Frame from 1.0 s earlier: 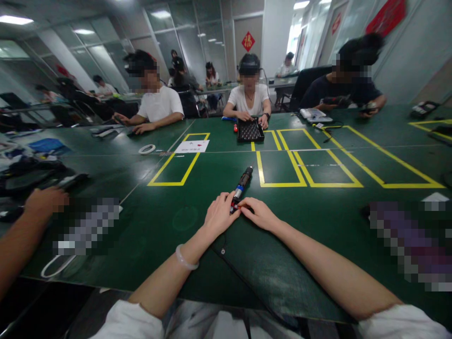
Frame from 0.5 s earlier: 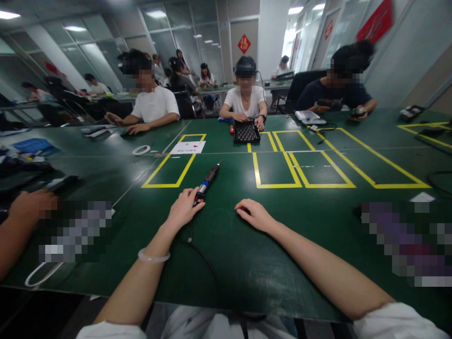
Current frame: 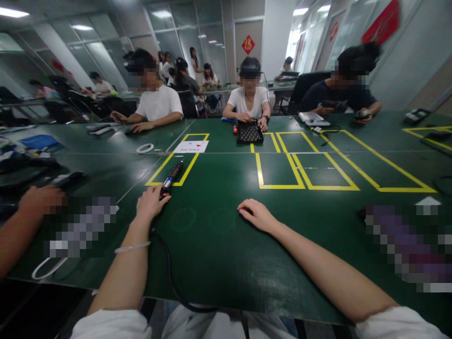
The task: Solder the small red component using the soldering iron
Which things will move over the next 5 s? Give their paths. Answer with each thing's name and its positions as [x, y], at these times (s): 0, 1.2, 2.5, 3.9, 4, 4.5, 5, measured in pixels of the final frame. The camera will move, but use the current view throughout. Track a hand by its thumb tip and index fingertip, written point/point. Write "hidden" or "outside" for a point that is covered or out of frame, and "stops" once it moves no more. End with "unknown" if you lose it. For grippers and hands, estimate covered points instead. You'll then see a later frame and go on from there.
black and blue corded soldering iron: [171, 179] [169, 182] [169, 182] [220, 184] [230, 186] [242, 190] [241, 188]
left hand: [169, 196]/[163, 185] [241, 210]/[245, 201] [238, 209]/[239, 207] [222, 205]/[216, 190] [231, 209]/[226, 192] [240, 214]/[238, 196] [237, 210]/[234, 195]

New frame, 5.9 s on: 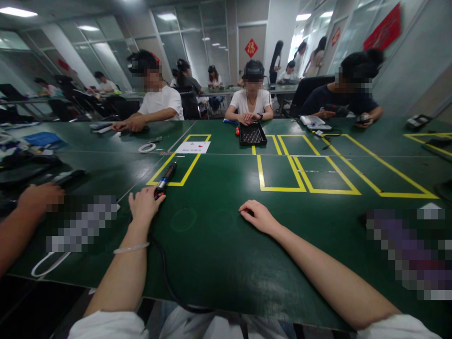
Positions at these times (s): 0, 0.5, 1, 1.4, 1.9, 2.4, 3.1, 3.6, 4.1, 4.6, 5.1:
black and blue corded soldering iron: [165, 180] [169, 176] [165, 184] [165, 184] [165, 184] [165, 184] [167, 180] [197, 183] [235, 192] [239, 193] [236, 190]
left hand: [164, 195]/[157, 188] [167, 186]/[165, 187] [239, 214]/[242, 208] [239, 215]/[240, 209] [238, 214]/[239, 209] [237, 212]/[238, 211] [172, 196]/[163, 189] [202, 199]/[195, 187] [235, 215]/[233, 196] [238, 217]/[237, 198] [234, 211]/[234, 193]

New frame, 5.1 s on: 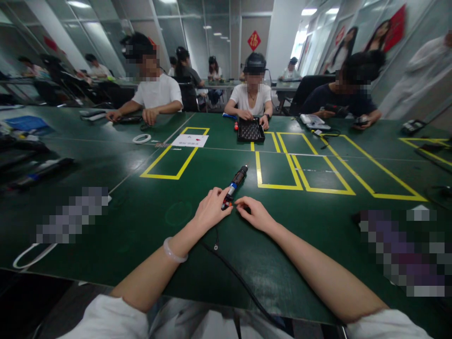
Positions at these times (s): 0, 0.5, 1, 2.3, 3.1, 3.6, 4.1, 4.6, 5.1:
black and blue corded soldering iron: [234, 186] [194, 174] [174, 170] [173, 173] [173, 173] [173, 173] [182, 173] [230, 184] [240, 189]
left hand: [231, 206]/[231, 189] [193, 189]/[189, 176] [173, 187]/[166, 179] [234, 212]/[235, 207] [233, 207]/[233, 206] [175, 188]/[167, 177] [185, 191]/[178, 180] [225, 207]/[224, 190] [232, 213]/[234, 195]

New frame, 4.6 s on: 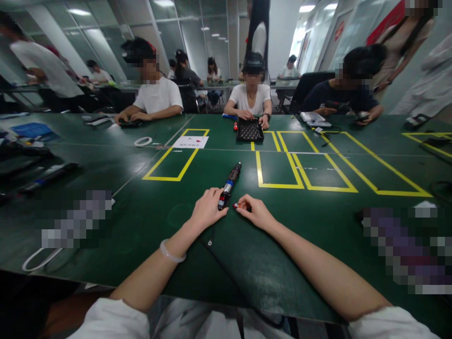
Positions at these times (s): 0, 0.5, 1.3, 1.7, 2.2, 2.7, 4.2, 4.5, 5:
black and blue corded soldering iron: [230, 185] [239, 189] [233, 186] [193, 175] [169, 174] stops
left hand: [226, 208]/[224, 190] [233, 214]/[235, 196] [230, 206]/[229, 190] [192, 190]/[187, 179] [169, 188]/[162, 182] [182, 180]/[181, 179] [236, 213]/[236, 210] [233, 208]/[234, 208] [171, 190]/[162, 181]

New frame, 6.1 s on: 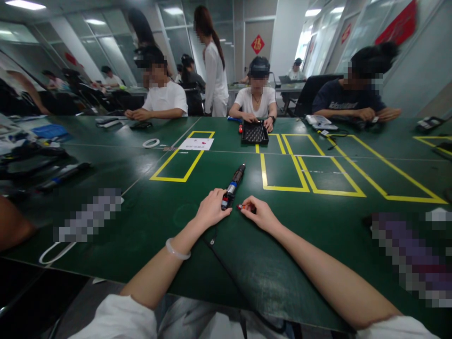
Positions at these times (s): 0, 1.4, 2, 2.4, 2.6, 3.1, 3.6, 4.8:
black and blue corded soldering iron: [234, 186] [242, 187] [181, 174] [175, 174] stops
left hand: [230, 209]/[228, 193] [234, 208]/[233, 192] [180, 188]/[173, 180] [174, 187]/[168, 186] [173, 184]/[169, 185] [236, 206]/[240, 198] [240, 214]/[244, 204] [241, 212]/[242, 210]

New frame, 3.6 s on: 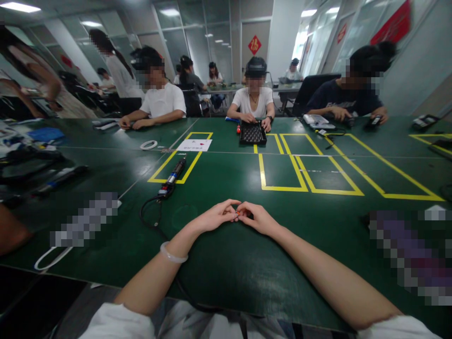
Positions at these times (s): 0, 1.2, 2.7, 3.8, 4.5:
black and blue corded soldering iron: [172, 178] [172, 178] [202, 179] [241, 191] [242, 188]
left hand: [238, 215]/[243, 205] [239, 213]/[240, 211] [206, 197]/[199, 187] [238, 214]/[237, 197] [240, 210]/[237, 193]

